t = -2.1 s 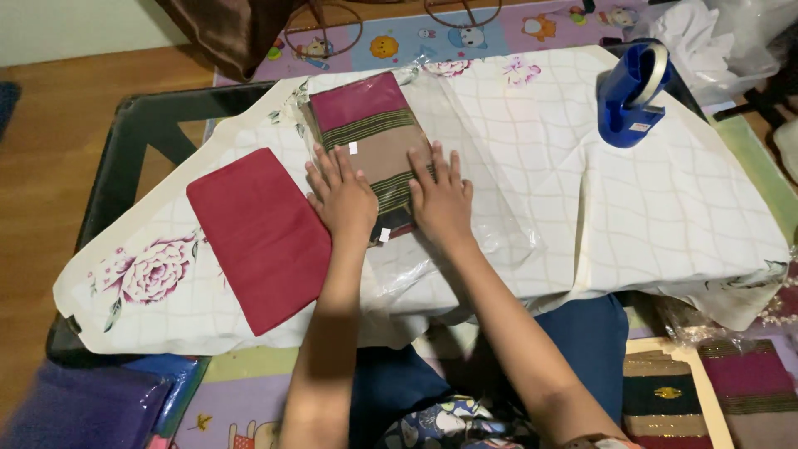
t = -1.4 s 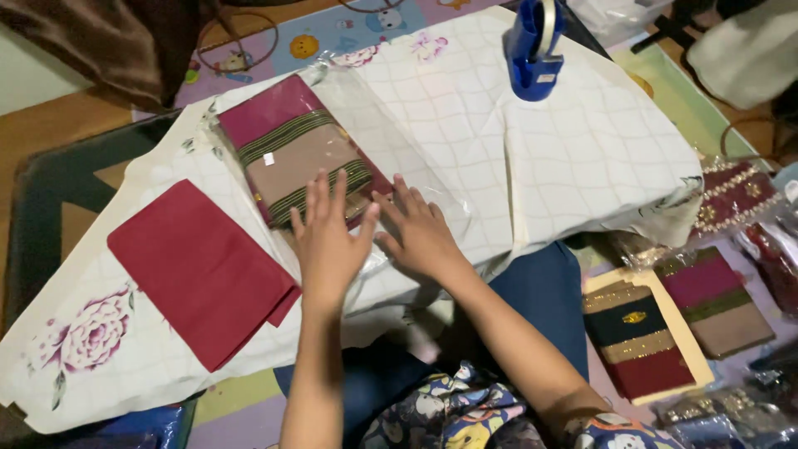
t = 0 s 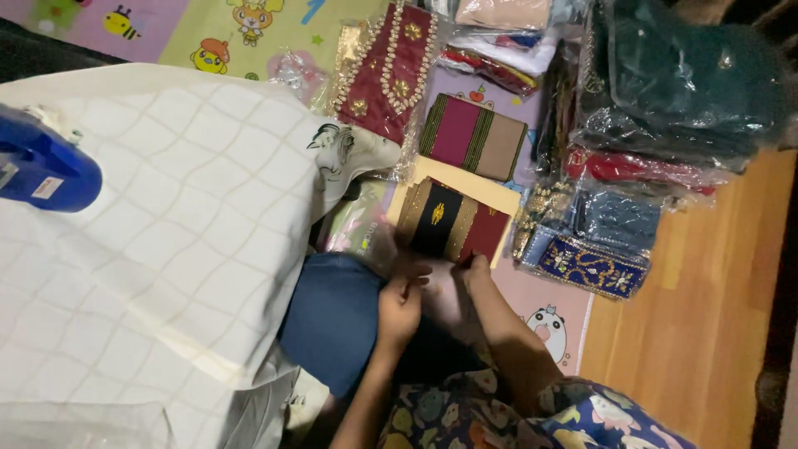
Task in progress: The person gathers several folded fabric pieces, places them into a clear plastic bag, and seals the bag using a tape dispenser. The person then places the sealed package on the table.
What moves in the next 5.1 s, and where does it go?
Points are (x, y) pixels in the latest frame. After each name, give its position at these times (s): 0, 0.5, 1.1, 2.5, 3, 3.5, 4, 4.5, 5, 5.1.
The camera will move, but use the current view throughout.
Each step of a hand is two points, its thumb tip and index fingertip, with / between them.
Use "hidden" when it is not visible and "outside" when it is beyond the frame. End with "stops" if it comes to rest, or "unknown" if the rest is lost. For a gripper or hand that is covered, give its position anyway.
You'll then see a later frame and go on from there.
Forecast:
clear plastic bag: (81, 428) (81, 428) (81, 428) outside outside outside outside outside outside outside
black, gold and maroon folded fabric: (454, 224) (452, 212) (400, 281) outside outside outside outside outside outside outside
left hand: (416, 285)/(428, 271) (439, 272)/(440, 262) (361, 331)/(342, 301) outside outside outside outside outside outside outside
right hand: (470, 242)/(470, 254) (483, 237)/(479, 244) (514, 234)/(470, 231) (299, 440)/(288, 419) outside outside outside outside outside outside

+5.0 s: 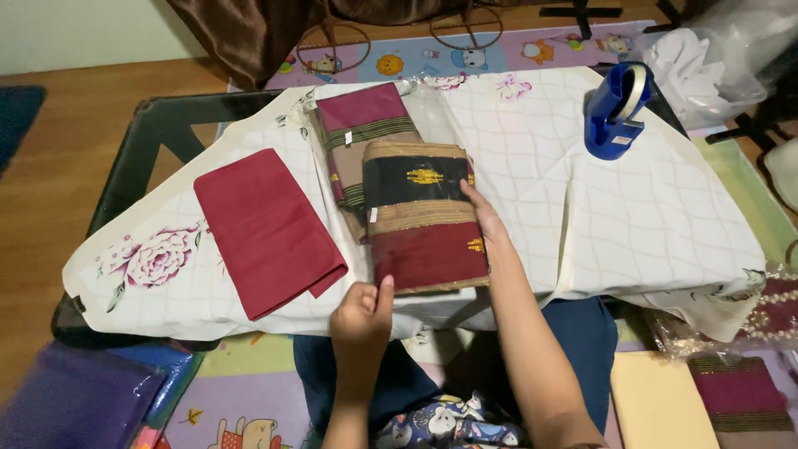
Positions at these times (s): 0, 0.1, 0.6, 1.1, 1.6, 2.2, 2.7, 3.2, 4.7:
clear plastic bag: (401, 187) (398, 186) (392, 184) (398, 175) (398, 175) (398, 175) (401, 172) (403, 171) (400, 165)
black, gold and maroon folded fabric: (424, 216) (424, 216) (427, 207) (413, 199) (402, 191) (430, 165) (429, 166) (429, 162) (409, 124)
left hand: (389, 283)/(385, 299) (384, 289)/(392, 300) (406, 258)/(397, 252) (398, 248)/(378, 246) (393, 238)/(372, 239) (398, 246)/(363, 245) (396, 222)/(409, 208) (420, 209)/(414, 187) (422, 220)/(421, 183)
right hand: (463, 187)/(447, 190) (464, 184)/(447, 188) (473, 183)/(468, 179) (497, 212)/(498, 187) (448, 225)/(450, 229) (469, 189)/(456, 188) (471, 191)/(458, 184) (469, 193)/(452, 177) (426, 172)/(446, 153)

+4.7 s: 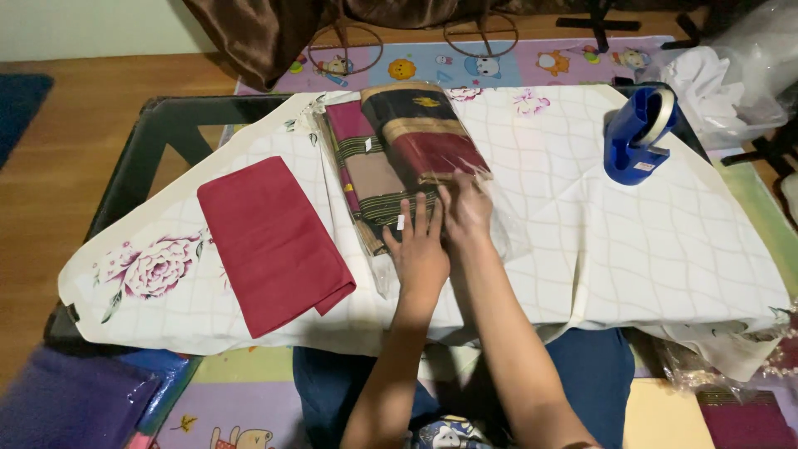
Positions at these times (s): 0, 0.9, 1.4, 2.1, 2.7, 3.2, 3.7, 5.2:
clear plastic bag: (418, 185) (414, 178) (400, 170) (425, 175) stops
magenta and tan striped folded fabric: (746, 422) (746, 422) (746, 422) (746, 422) (746, 422) (748, 439) outside (511, 370)
left hand: (437, 241)/(438, 203) (425, 245)/(427, 223) (430, 238)/(427, 215) (697, 340)/(708, 337) (715, 383)/(725, 388) (695, 394)/(702, 401) (705, 401)/(706, 401) (463, 338)/(455, 354)
right hand: (443, 189)/(464, 170) (415, 200)/(403, 179) (424, 228)/(422, 189) (694, 358)/(696, 340) outside (691, 428)/(716, 428) outside (552, 313)/(531, 306)

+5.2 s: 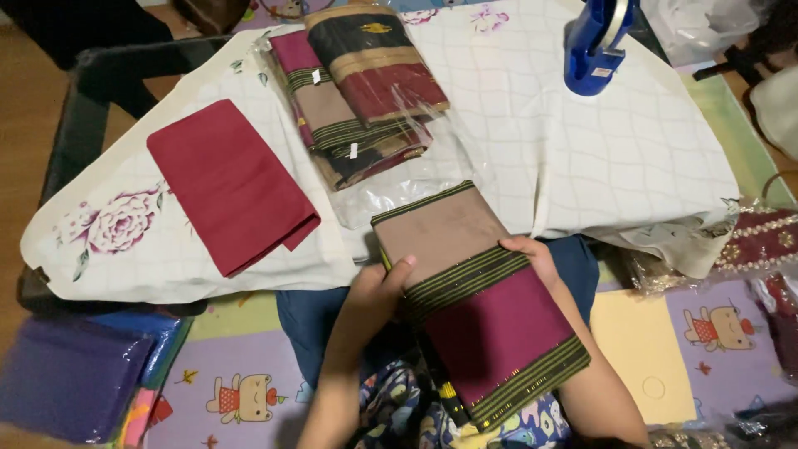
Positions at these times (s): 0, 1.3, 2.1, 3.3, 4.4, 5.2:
clear plastic bag: (380, 118) (364, 111) (371, 128) (368, 106) (368, 102) (374, 115)
magenta and tan striped folded fabric: (474, 299) (399, 201) (383, 140) (347, 87) stops
left hand: (414, 267)/(410, 284) (359, 166)/(356, 168) (367, 163)/(367, 162) (365, 172)/(381, 162) (402, 190)/(396, 156) (373, 137)/(366, 101)
right hand: (518, 248)/(499, 244) (445, 172)/(430, 179) (418, 130)/(406, 119) (361, 124)/(365, 146) (402, 218)/(401, 228) (379, 129)/(375, 97)

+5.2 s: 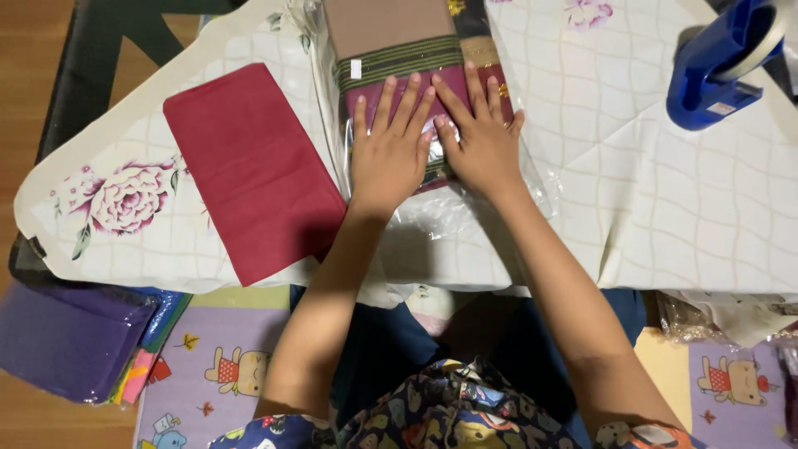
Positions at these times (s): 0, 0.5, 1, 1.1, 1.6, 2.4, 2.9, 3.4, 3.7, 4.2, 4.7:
clear plastic bag: (430, 100) (426, 98) (435, 83) (428, 82) (421, 97) (423, 104) stops
left hand: (428, 130)/(427, 85) (425, 145)/(421, 100) (435, 154)/(434, 108) (435, 155)/(432, 110) (410, 220)/(406, 167) (363, 228)/(369, 205) (421, 210)/(429, 193) (429, 252)/(420, 229) (436, 252)/(412, 211) (411, 240)/(406, 217) (430, 233)/(421, 192)
right hand: (436, 121)/(437, 79) (434, 114)/(451, 72) (432, 141)/(459, 102) (432, 144)/(457, 103) (485, 216)/(499, 151) (553, 201)/(552, 192) (502, 210)/(502, 202) (506, 234)/(506, 230) (481, 236)/(476, 228) (418, 196)/(414, 169) (469, 210)/(469, 194)

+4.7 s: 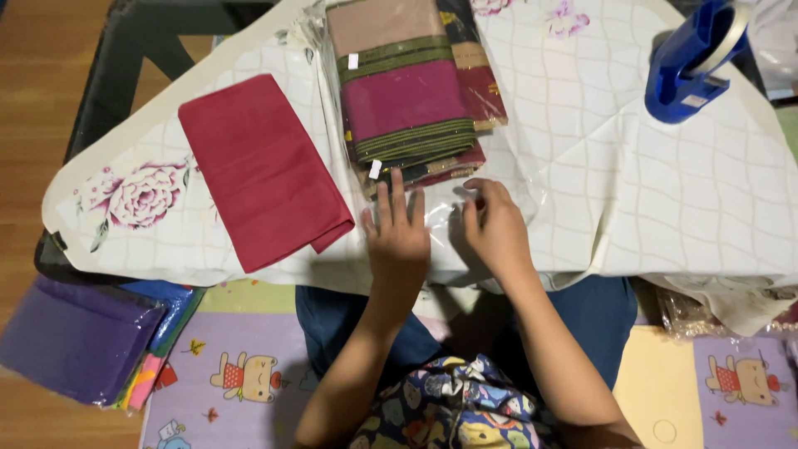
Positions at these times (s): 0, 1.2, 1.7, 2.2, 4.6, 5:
clear plastic bag: (421, 110) (420, 106) (415, 109) (415, 95) (434, 139) (401, 94)
left hand: (432, 230)/(422, 190) (413, 235)/(425, 182) (363, 250)/(388, 213) (359, 205)/(370, 194) (390, 155)/(385, 140) (353, 182)/(361, 166)
right hand: (467, 205)/(467, 190) (481, 221)/(457, 176) (527, 182)/(495, 177) (533, 170)/(526, 176) unknown

